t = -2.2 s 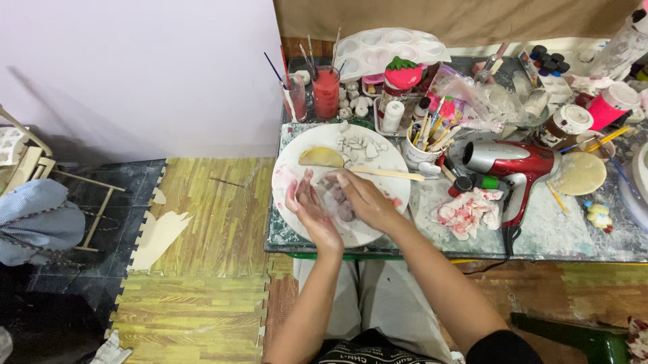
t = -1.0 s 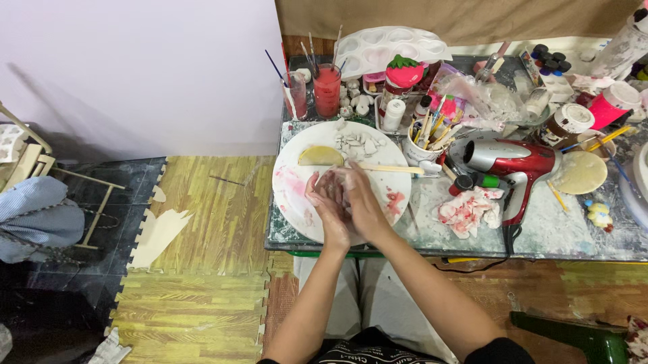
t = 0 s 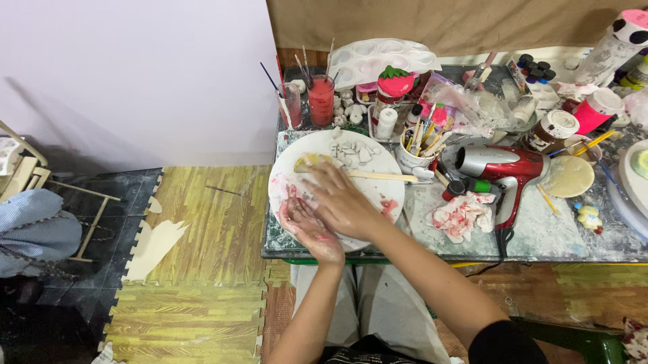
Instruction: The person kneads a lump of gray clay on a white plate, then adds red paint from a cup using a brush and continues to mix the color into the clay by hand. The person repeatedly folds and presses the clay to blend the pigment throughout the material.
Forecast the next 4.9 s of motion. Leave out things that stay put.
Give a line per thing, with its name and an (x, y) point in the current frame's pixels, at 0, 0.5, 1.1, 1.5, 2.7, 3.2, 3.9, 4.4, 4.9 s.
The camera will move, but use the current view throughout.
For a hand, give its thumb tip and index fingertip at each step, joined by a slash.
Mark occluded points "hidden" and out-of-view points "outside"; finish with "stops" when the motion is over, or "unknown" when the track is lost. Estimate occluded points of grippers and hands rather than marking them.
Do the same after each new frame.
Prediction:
gray clay lump: (332, 208) (340, 208) (340, 202) (347, 205) (331, 208) (337, 207) (342, 209) (341, 206) (349, 206)
left hand: (290, 225)/(284, 200) (301, 200)/(313, 176) (321, 200)/(326, 170) (300, 203)/(313, 178) (295, 212)/(288, 194) (293, 214)/(287, 193) (296, 213)/(293, 192) (312, 200)/(313, 177) (314, 197)/(319, 170)
right hand: (318, 206)/(305, 180) (345, 184)/(339, 157) (354, 184)/(347, 170) (354, 185)/(351, 163) (332, 213)/(324, 185) (338, 209)/(323, 187) (343, 212)/(328, 189) (351, 204)/(333, 187) (354, 195)/(341, 181)

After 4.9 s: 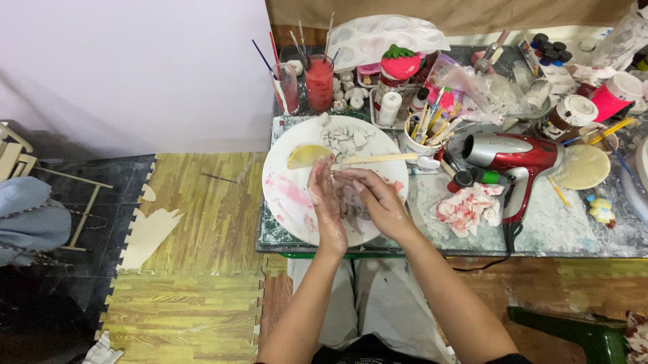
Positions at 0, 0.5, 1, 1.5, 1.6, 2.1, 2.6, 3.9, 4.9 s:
left hand: (313, 192)/(319, 162) (314, 191)/(316, 161) (307, 190)/(322, 159) (305, 193)/(322, 159) (305, 193)/(322, 160) (319, 194)/(338, 158) (310, 198)/(320, 157) (328, 204)/(342, 159) (338, 232)/(335, 195)
right hand: (356, 189)/(342, 175) (363, 184)/(353, 179) (372, 310)/(368, 289) (364, 314)/(360, 307) (359, 311)/(359, 306) (374, 223)/(369, 203) (373, 168)/(358, 144) (372, 213)/(362, 191) (363, 251)/(373, 228)

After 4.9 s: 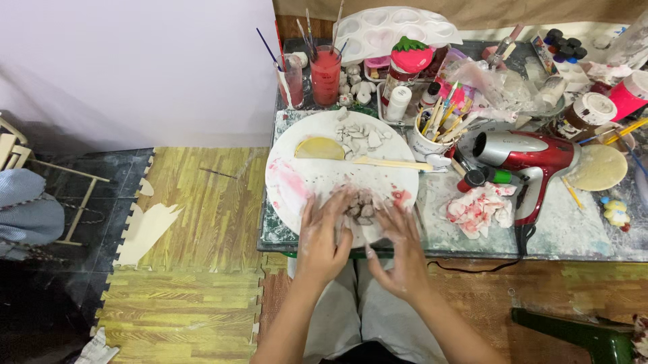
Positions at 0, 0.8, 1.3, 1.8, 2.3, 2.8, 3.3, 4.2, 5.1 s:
left hand: (345, 227)/(342, 189) (360, 225)/(335, 184) (357, 225)/(336, 183) (357, 224)/(338, 191) (354, 217)/(341, 187) (361, 223)/(346, 183) (339, 212)/(339, 182) (349, 222)/(333, 180) (343, 221)/(342, 185)
right hand: (370, 247)/(380, 224) (359, 255)/(375, 240) (379, 234)/(388, 228) (376, 237)/(381, 214) (365, 229)/(364, 196) (374, 227)/(369, 187) (363, 223)/(360, 204) (365, 229)/(348, 196) (371, 228)/(351, 198)

